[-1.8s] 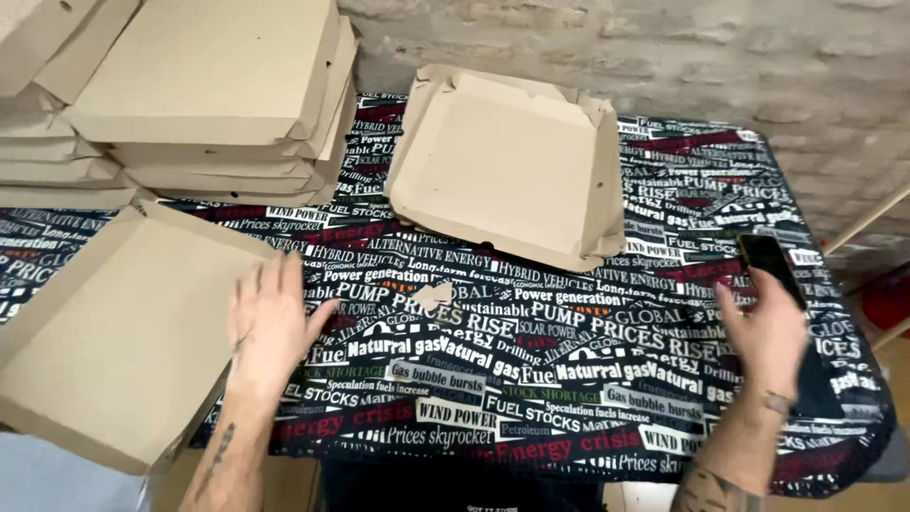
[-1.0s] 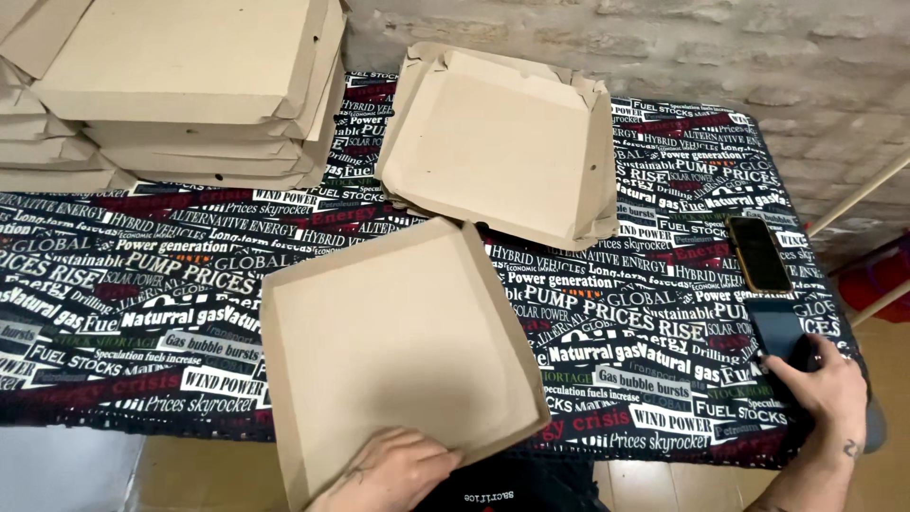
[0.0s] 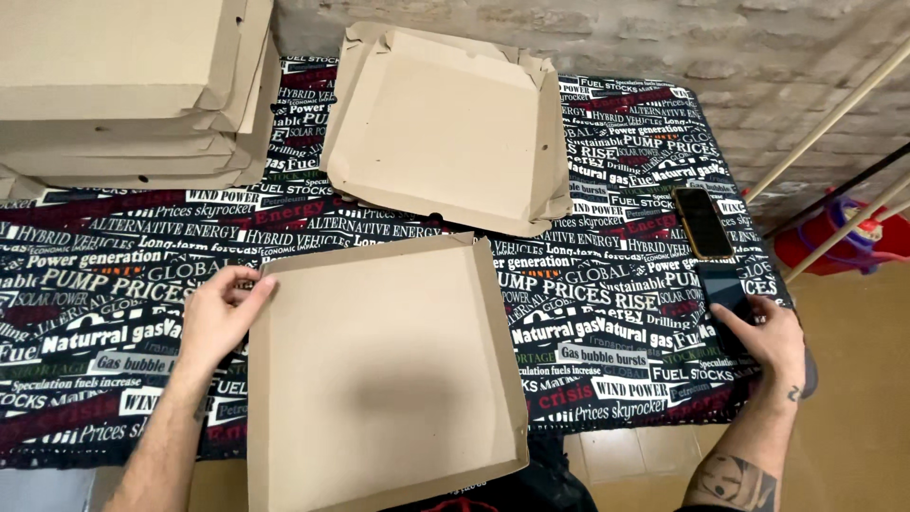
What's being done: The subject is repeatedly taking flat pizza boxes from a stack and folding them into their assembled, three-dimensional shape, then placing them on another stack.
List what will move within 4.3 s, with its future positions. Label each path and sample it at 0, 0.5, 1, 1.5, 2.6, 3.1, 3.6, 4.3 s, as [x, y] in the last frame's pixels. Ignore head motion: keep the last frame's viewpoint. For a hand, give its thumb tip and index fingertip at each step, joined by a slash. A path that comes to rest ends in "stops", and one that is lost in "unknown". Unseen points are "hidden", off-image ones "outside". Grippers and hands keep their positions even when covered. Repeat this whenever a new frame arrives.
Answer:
cardboard pizza box half: [384, 373] [389, 372] [391, 374] [421, 343] [447, 372] [439, 371] [440, 366] [465, 321]
left hand: [271, 284]/[263, 281] [274, 281]/[270, 266] [275, 278]/[270, 262] [316, 225]/[308, 222] [333, 270]/[336, 272] [336, 268]/[326, 271] [344, 278]/[339, 266] [340, 296]/[353, 283]
right hand: [716, 308]/[746, 301] [750, 336]/[774, 310] [736, 253]/[744, 265] [513, 249]/[501, 221] [537, 269]/[541, 270] [538, 264]/[539, 265] [538, 263]/[537, 264] [583, 210]/[577, 206]

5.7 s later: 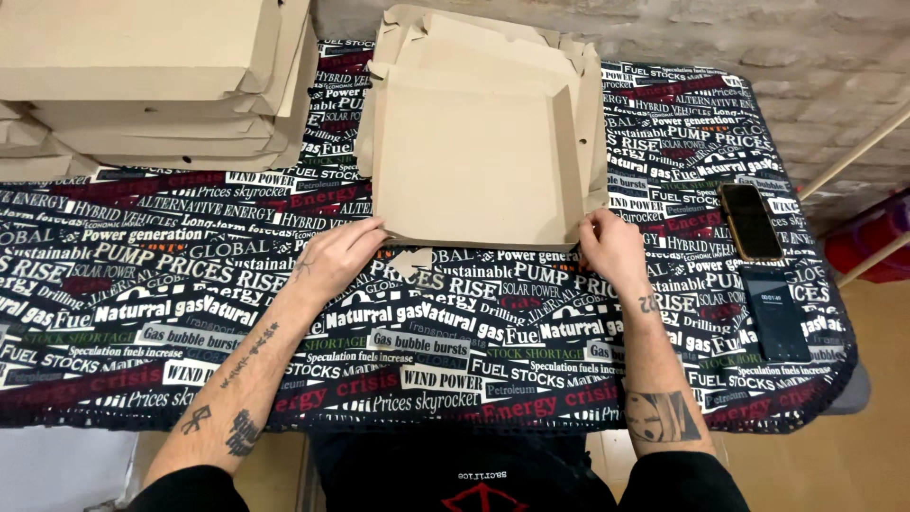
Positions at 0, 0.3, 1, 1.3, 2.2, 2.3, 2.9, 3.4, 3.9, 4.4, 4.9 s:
cardboard pizza box half: [476, 159] [478, 152] [466, 160] [468, 160] [476, 114] stops
cardboard pizza box lid: hidden hidden hidden hidden outside outside outside [259, 121] [477, 307] [404, 249] [10, 276]
cardboard pizza box base: hidden hidden hidden hidden hidden hidden hidden hidden hidden [498, 324] [461, 332]
left hand: [381, 238]/[381, 232] [389, 254]/[388, 243] [387, 253]/[383, 241] [384, 243]/[388, 235] [278, 89]/[220, 25] [219, 58]/outside outside [168, 268]/[170, 252] [411, 409]/[400, 365] [276, 382]/[274, 358] [17, 435]/outside
right hand: [587, 227]/[583, 231] [577, 231]/[576, 232] [573, 242]/[577, 234] [590, 244]/[588, 214] [593, 217]/[607, 190] [591, 220]/[603, 194] [596, 224]/[606, 200] [615, 210]/[610, 190] [590, 208]/[581, 190] [573, 212]/[565, 202] [555, 225]/[545, 223]

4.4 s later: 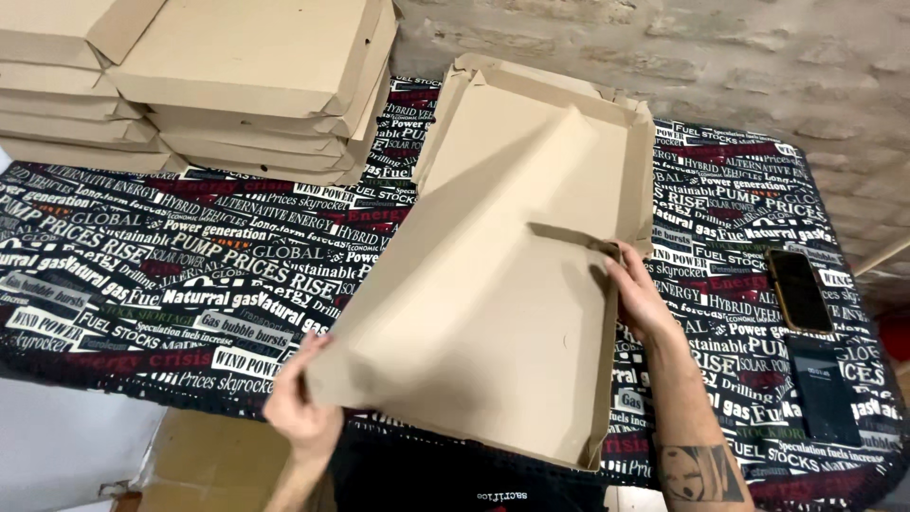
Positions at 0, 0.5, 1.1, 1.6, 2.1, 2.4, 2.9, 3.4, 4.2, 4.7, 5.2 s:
cardboard pizza box lid: [448, 270] [105, 252] [153, 265] stops
cardboard pizza box base: [526, 356] [488, 359] [492, 373] [487, 370] [489, 360] [519, 329] [512, 236] [513, 236] [503, 239] [503, 224] [539, 165]
left hand: [314, 378]/[315, 356] [84, 393]/[29, 412] [201, 310]/[149, 303] [411, 263]/[413, 258] [404, 271]/[407, 243] [403, 254]/[410, 223] [443, 260]/[442, 244] [420, 327]/[424, 319] [412, 336]/[417, 312] [423, 295]/[418, 295] [476, 230]/[463, 199]
right hand: [611, 255]/[604, 246] [592, 266]/[582, 263] [605, 274]/[600, 278] [604, 283]/[599, 279] [619, 297]/[615, 271] [648, 258]/[654, 238] [637, 288]/[637, 291] [613, 318]/[618, 322] [623, 327]/[616, 311] [640, 322]/[631, 275] [666, 262]/[686, 247]

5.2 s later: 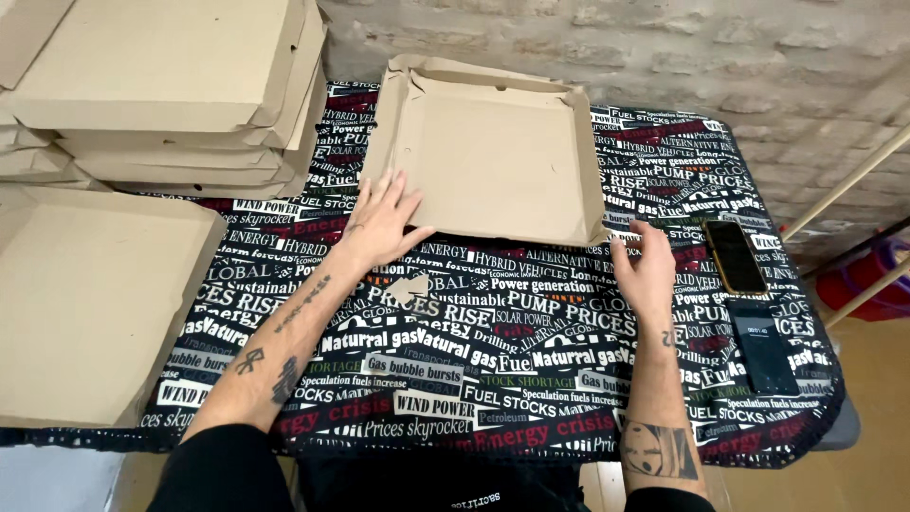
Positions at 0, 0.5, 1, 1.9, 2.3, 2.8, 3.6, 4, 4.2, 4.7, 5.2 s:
cardboard pizza box lid: [82, 306] [78, 305] [66, 305] [448, 353] [453, 351] [449, 363] [438, 352] [496, 246] [492, 231] stops
cardboard pizza box base: [486, 159] [487, 175] [488, 160] [472, 142] [449, 124] stops
left hand: [429, 229]/[415, 200] [178, 331]/[161, 334] [191, 395]/[202, 403] [440, 492]/[451, 463] [360, 275]/[355, 247] [355, 264]/[353, 259] [340, 261]/[349, 232] [375, 297]/[367, 234] [386, 313]/[384, 240] [393, 303]/[401, 303] [397, 305]/[385, 303]
right hand: [614, 243]/[631, 226] [600, 210]/[616, 210] [607, 186]/[607, 188] [601, 174]/[608, 174] [546, 249]/[547, 242] [544, 257]/[544, 251] [549, 301]/[556, 289] [617, 217]/[623, 212] [647, 214]/[636, 206] [609, 300]/[612, 309] [594, 319]/[591, 318]

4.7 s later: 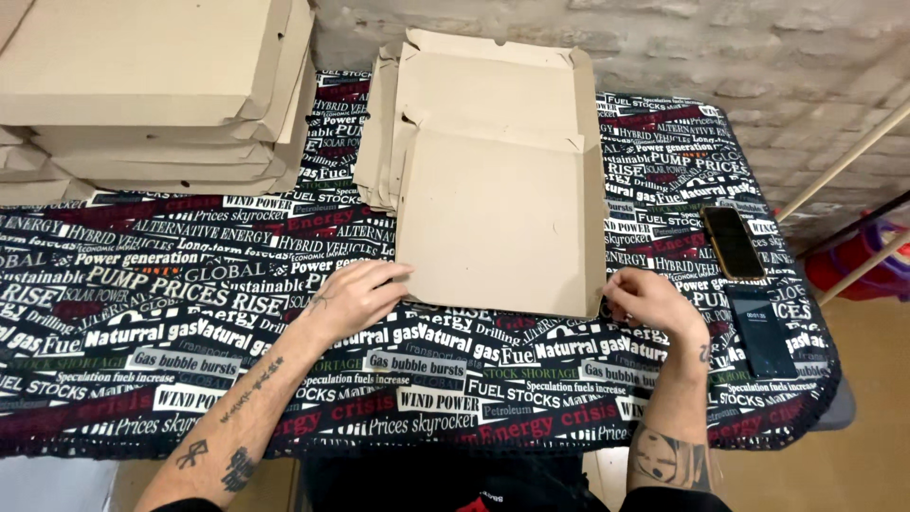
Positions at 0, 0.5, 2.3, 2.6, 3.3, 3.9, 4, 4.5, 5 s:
cardboard pizza box lid: [500, 220] [497, 219] [477, 88] stops
cardboard pizza box lid: hidden hidden outside outside outside [481, 287] [488, 294] [410, 271] [59, 289]
cardboard pizza box base: hidden hidden hidden hidden hidden hidden hidden [497, 358] [468, 349]
left hand: [395, 299]/[402, 299] [398, 301]/[386, 299] outside outside outside [372, 410]/[378, 376] [382, 428]/[385, 381] [259, 396]/[259, 361] [33, 468]/outside
right hand: [612, 291]/[614, 299] [597, 310]/[593, 309] unknown

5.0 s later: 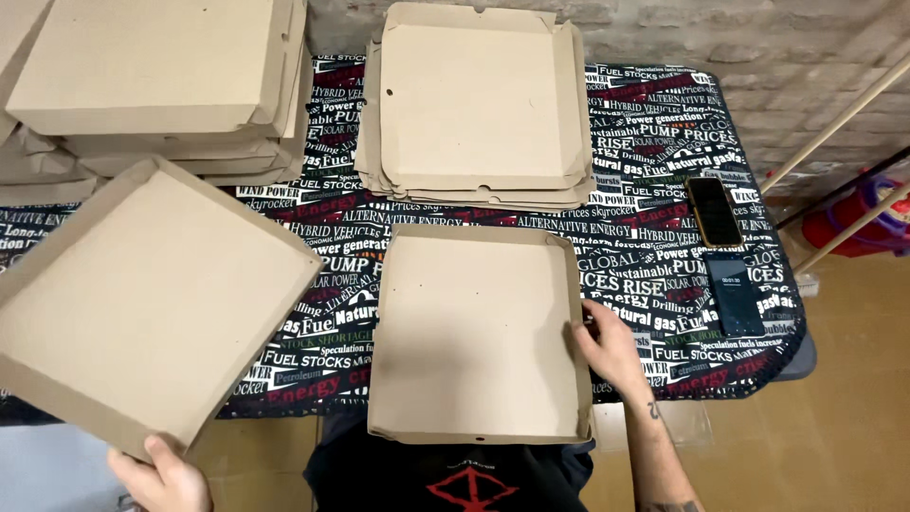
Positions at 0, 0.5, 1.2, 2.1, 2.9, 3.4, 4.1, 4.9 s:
cardboard pizza box lid: [149, 306] [160, 312] [160, 312] [160, 312] [160, 312] [160, 312] [153, 313] [400, 356]
cardboard pizza box base: [478, 336] [477, 332] [470, 328] [470, 311] [470, 319] [472, 337] [490, 90] [477, 110]
left hand: [150, 442]/[118, 437] [400, 445]/[382, 437] [381, 422]/[364, 433] [384, 407]/[390, 408] [386, 429]/[391, 426] [379, 446]/[373, 457] [233, 366]/[228, 357] [311, 332]/[301, 314]
right hand: [577, 323]/[578, 302] [557, 237]/[551, 242] [559, 236]/[554, 244] [600, 386]/[586, 396] [593, 392]/[590, 392] [584, 409]/[593, 384] [589, 178]/[592, 164] [482, 253]/[475, 219]

